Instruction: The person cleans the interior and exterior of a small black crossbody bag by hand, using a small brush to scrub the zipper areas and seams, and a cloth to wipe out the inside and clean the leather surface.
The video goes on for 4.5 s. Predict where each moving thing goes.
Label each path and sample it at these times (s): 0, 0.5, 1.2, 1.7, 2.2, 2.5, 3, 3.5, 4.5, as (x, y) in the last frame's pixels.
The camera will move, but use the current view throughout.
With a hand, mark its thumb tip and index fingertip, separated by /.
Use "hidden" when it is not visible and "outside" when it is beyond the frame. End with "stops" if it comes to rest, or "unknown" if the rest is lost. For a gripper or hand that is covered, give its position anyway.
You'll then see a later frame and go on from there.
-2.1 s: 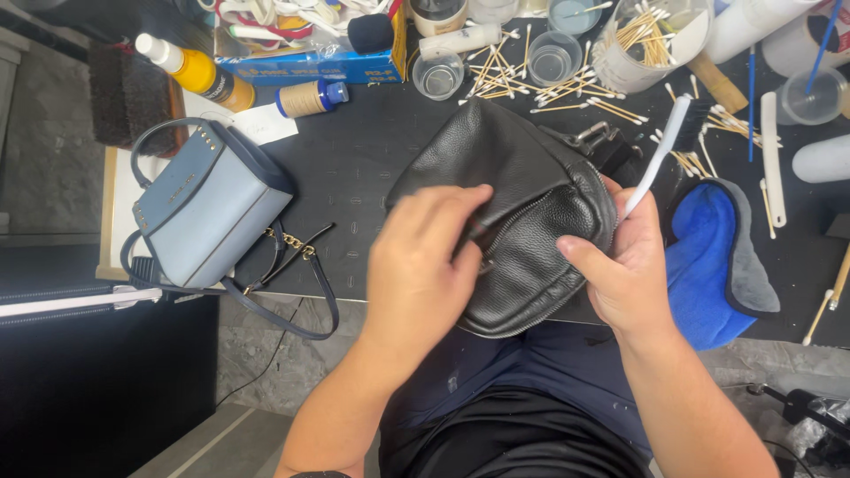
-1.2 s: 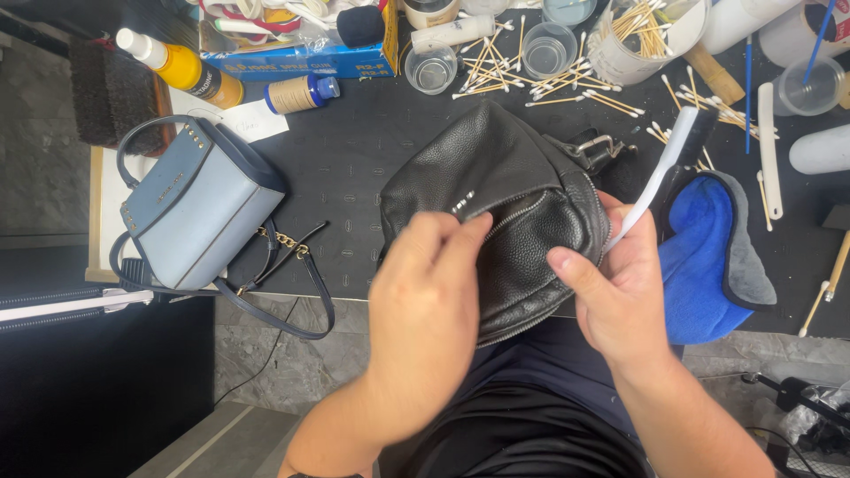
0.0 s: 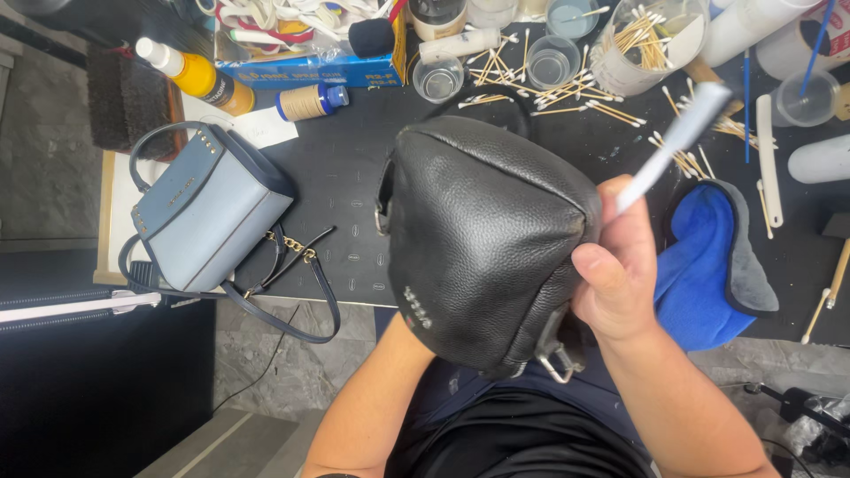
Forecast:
black leather crossbody bag: (489, 239) (502, 214) (504, 217) (483, 216) (485, 219) (489, 227) (515, 248) (491, 248) (536, 247)
small white brush with black bristles: (668, 150) (691, 143) (700, 153) (693, 195) (670, 185) (653, 176) (651, 169) (674, 181) (703, 169)
left hand: (498, 248)/(506, 246) (493, 209)/(500, 208) (495, 201)/(502, 202) (489, 196)/(493, 199) (497, 195)/(502, 199) (505, 203)/(507, 209) (517, 211)/(519, 219) (501, 238)/(502, 247) (558, 268)/(547, 272)
right hand: (587, 248)/(604, 215) (589, 229)/(619, 200) (606, 253)/(620, 203) (574, 265)/(617, 217) (562, 250)/(605, 225) (588, 246)/(610, 221) (586, 269)/(618, 219) (594, 267)/(626, 228) (629, 222)/(664, 225)

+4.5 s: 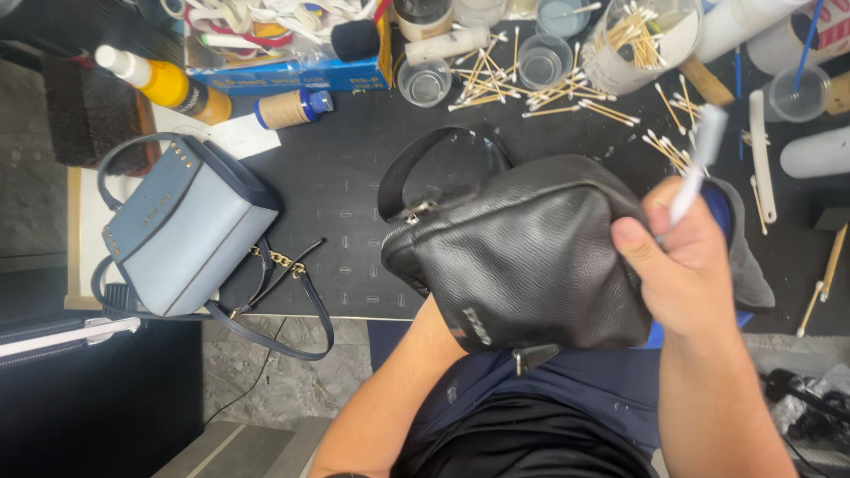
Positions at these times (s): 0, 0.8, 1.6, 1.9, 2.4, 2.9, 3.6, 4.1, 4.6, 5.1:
black leather crossbody bag: (529, 255) (551, 256) (583, 227) (578, 232) (571, 249) (480, 199) (477, 210) (444, 221) (408, 239) (391, 261)
small white brush with black bristles: (693, 175) (695, 149) (757, 129) (736, 143) (730, 135) (665, 337) (745, 220) (613, 283) (465, 371) (409, 420)
left hand: (552, 275)/(540, 279) (534, 293)/(518, 295) (483, 285)/(488, 247) (482, 279)/(518, 228) (510, 369)/(533, 326) (489, 310)/(480, 262) (421, 257)/(404, 225) (367, 288)/(367, 268) (384, 314)/(390, 305) (395, 254)/(412, 250)
right hand: (621, 229)/(656, 232) (623, 203)/(663, 206) (674, 186)/(713, 203) (661, 225)/(696, 201) (666, 193)/(686, 188) (543, 413)/(616, 286) (572, 278)/(647, 256) (490, 342)/(547, 306) (437, 387)/(475, 343) (440, 452)/(449, 385)

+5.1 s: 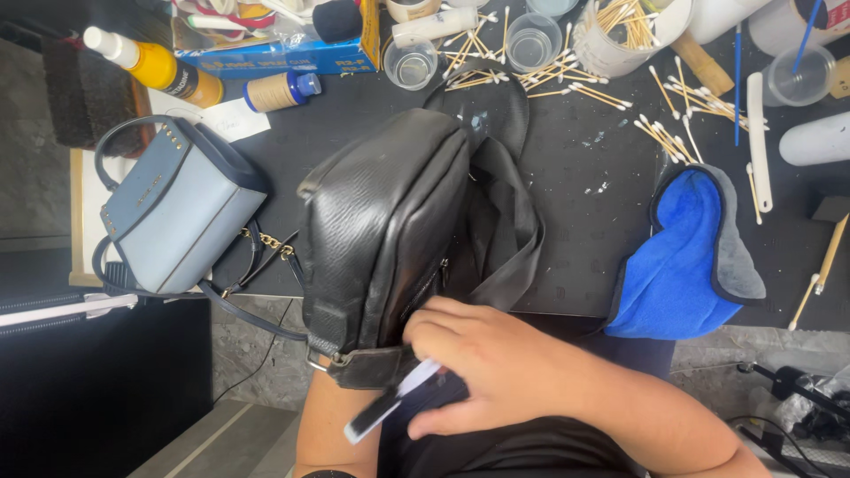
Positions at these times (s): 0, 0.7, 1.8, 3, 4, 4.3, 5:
black leather crossbody bag: (385, 239) (389, 264) (470, 194) (557, 205) (497, 227) (489, 232) (500, 225)
small white brush with black bristles: (396, 396) (511, 172) (460, 337) hidden hidden hidden hidden
left hand: (392, 234)/(409, 231) (409, 225)/(427, 222) (451, 188)/(468, 187) (590, 321)/(602, 335) (390, 173)/(399, 132) (393, 164)/(398, 124) (405, 158)/(412, 115)
right hand: (425, 429)/(436, 363) (471, 221)/(501, 201) (456, 350)/(450, 354) (582, 198)/(574, 190) (500, 225)/(492, 215) (493, 240)/(484, 229) (492, 222)/(484, 204)

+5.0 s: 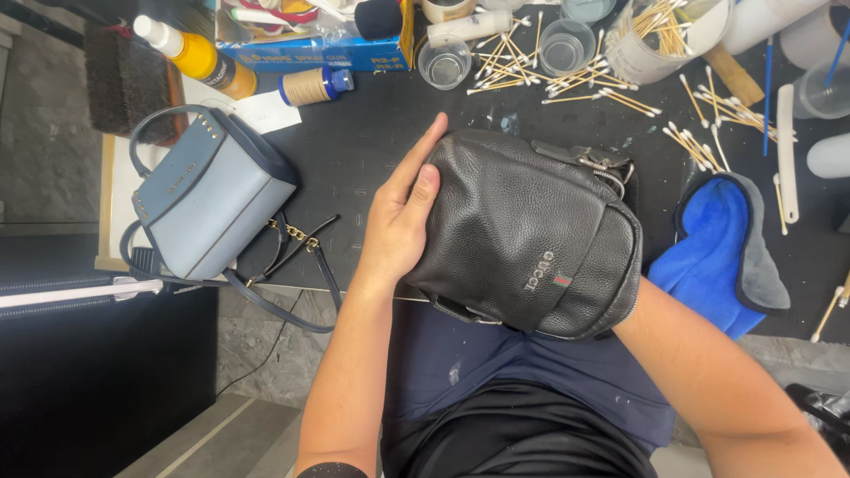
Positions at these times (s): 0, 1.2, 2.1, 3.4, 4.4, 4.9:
black leather crossbody bag: (521, 236) (524, 240) (401, 145) (404, 158) (487, 263) (498, 204)
small white brush with black bristles: hidden hidden (646, 211) (643, 207) (675, 226) (675, 226)
left hand: (436, 169)/(442, 127) (449, 166)/(454, 134) (411, 162)/(361, 43) (353, 153)/(318, 74) (391, 209)/(404, 143) (394, 186)/(387, 146)
right hand: (511, 233)/(503, 216) (493, 248)/(480, 226) (643, 232)/(644, 201) (616, 207)/(621, 185) (504, 245)/(453, 235) (514, 170)/(477, 155)

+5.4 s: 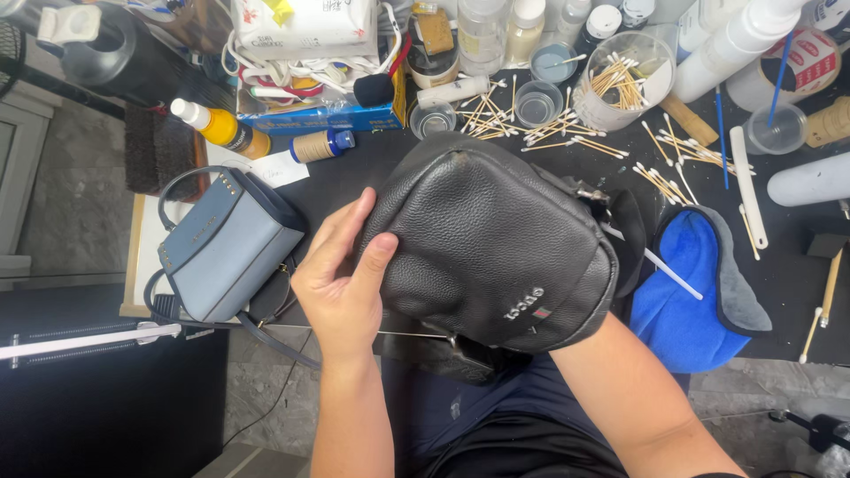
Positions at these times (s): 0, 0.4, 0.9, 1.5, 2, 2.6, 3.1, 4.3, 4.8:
black leather crossbody bag: (487, 243) (473, 255) (466, 256) (442, 216) (475, 238) (458, 228) (456, 237) (454, 192) (450, 190)
left hand: (398, 235)/(365, 193) (393, 230)/(362, 192) (412, 234)/(372, 180) (341, 203)/(302, 173) (367, 225)/(341, 187) (355, 217)/(329, 186) (365, 215)/(345, 188) (368, 174)/(338, 152) (343, 173)/(325, 156)
right hand: (510, 223)/(480, 204) (495, 253)/(464, 234) (481, 252)/(458, 233) (551, 262)/(503, 234) (509, 216)/(479, 195) (488, 206)/(471, 190) (485, 214)/(468, 199) (478, 193)/(456, 166) (480, 192)/(461, 159)

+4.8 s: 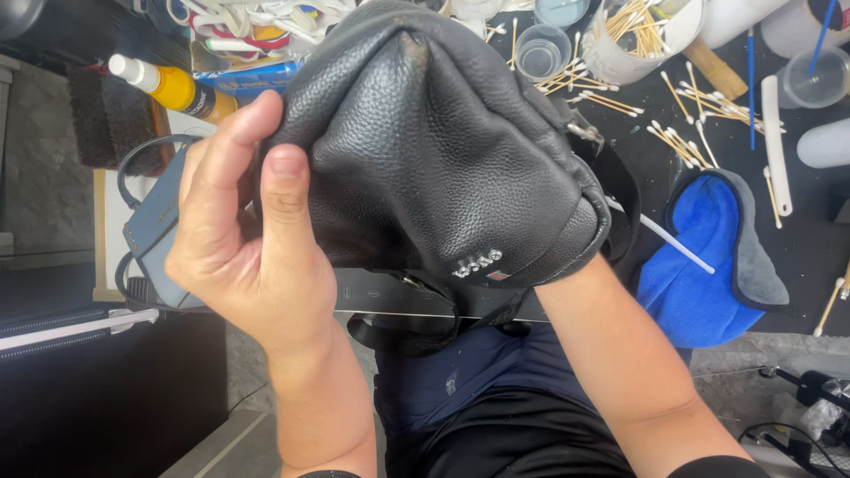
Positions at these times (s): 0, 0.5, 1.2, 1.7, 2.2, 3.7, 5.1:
black leather crossbody bag: (432, 157) (407, 168) (494, 198) (524, 163) (561, 161) (502, 190) (491, 208)
left hand: (289, 142)/(265, 120) (271, 173)/(232, 141) (408, 195)/(396, 172) (466, 275)/(458, 230) (437, 234)/(466, 207) unknown
right hand: (469, 156)/(447, 116) (496, 218)/(469, 179) (530, 236)/(579, 166) (608, 212)/(658, 159) (710, 202)/(730, 144) (649, 214)/(664, 158) (585, 235)/(615, 186)

